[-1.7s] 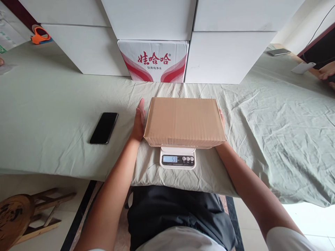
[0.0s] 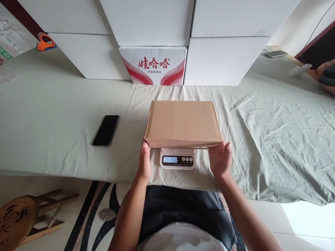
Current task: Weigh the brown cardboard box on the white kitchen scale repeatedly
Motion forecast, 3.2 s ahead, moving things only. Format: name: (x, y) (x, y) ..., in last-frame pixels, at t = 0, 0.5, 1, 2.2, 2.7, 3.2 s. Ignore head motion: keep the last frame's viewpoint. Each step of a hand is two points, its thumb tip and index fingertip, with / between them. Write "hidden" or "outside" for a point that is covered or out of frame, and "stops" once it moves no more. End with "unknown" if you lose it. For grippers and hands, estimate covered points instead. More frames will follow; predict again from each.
brown cardboard box: (183, 124) (186, 101) (180, 99) stops
left hand: (143, 147)/(152, 132) (146, 124)/(154, 110) (154, 108)/(160, 102) (154, 108)/(161, 102) (150, 107)/(152, 98) (152, 107)/(160, 101)
right hand: (230, 140)/(214, 124) (231, 114)/(212, 103) (209, 106)/(200, 97) (211, 104)/(202, 98) (213, 107)/(210, 100) (210, 107)/(199, 98)

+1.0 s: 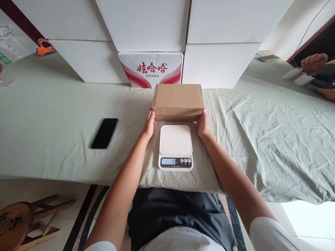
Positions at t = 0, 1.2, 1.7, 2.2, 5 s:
brown cardboard box: (178, 101) (178, 101) (178, 101) (177, 101) (181, 125)
left hand: (152, 110)/(158, 104) (152, 110)/(159, 104) (148, 109)/(150, 100) (150, 109)/(158, 104) (144, 109)/(154, 115)
right hand: (205, 108)/(196, 99) (207, 105)/(198, 100) (209, 109)/(206, 102) (206, 108)/(196, 100) unknown

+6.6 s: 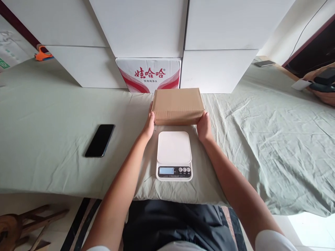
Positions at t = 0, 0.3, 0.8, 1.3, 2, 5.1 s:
brown cardboard box: (178, 105) (178, 106) (178, 106) (178, 106) (177, 119) (180, 134)
left hand: (151, 111)/(156, 102) (151, 112)/(156, 102) (141, 110)/(144, 100) (145, 112)/(154, 104) (121, 151)/(141, 128) unknown

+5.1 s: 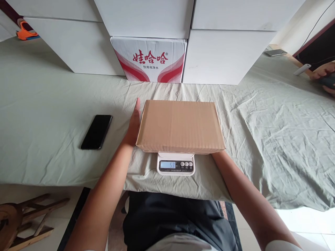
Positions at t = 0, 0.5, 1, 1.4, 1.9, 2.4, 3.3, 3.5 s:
brown cardboard box: (181, 126) (181, 126) (181, 126) (184, 125) (178, 93) (179, 95) stops

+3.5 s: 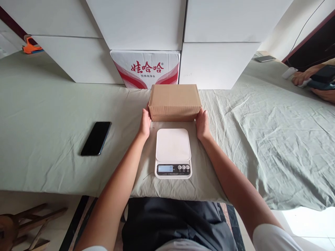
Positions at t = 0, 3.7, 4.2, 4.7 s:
right hand: (207, 109)/(193, 100) (213, 117)/(207, 111) (213, 117)/(207, 112) (220, 118)/(212, 112)

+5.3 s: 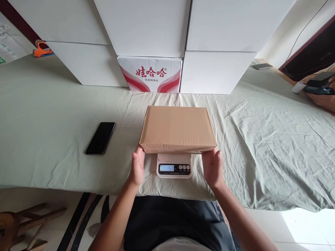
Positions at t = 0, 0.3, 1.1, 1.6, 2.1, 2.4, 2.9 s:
brown cardboard box: (178, 129) (179, 97) (177, 105) (177, 105) stops
left hand: (130, 153)/(147, 135) (140, 116)/(152, 105) (151, 112)/(158, 107) (136, 109)/(142, 101) (142, 112)/(145, 101) (147, 113)/(146, 102) (151, 115)/(155, 104)
right hand: (220, 150)/(203, 132) (215, 113)/(201, 99) (200, 112)/(195, 102) (208, 115)/(211, 105) (208, 115)/(211, 105) (206, 114)/(204, 105) (205, 112)/(194, 102)

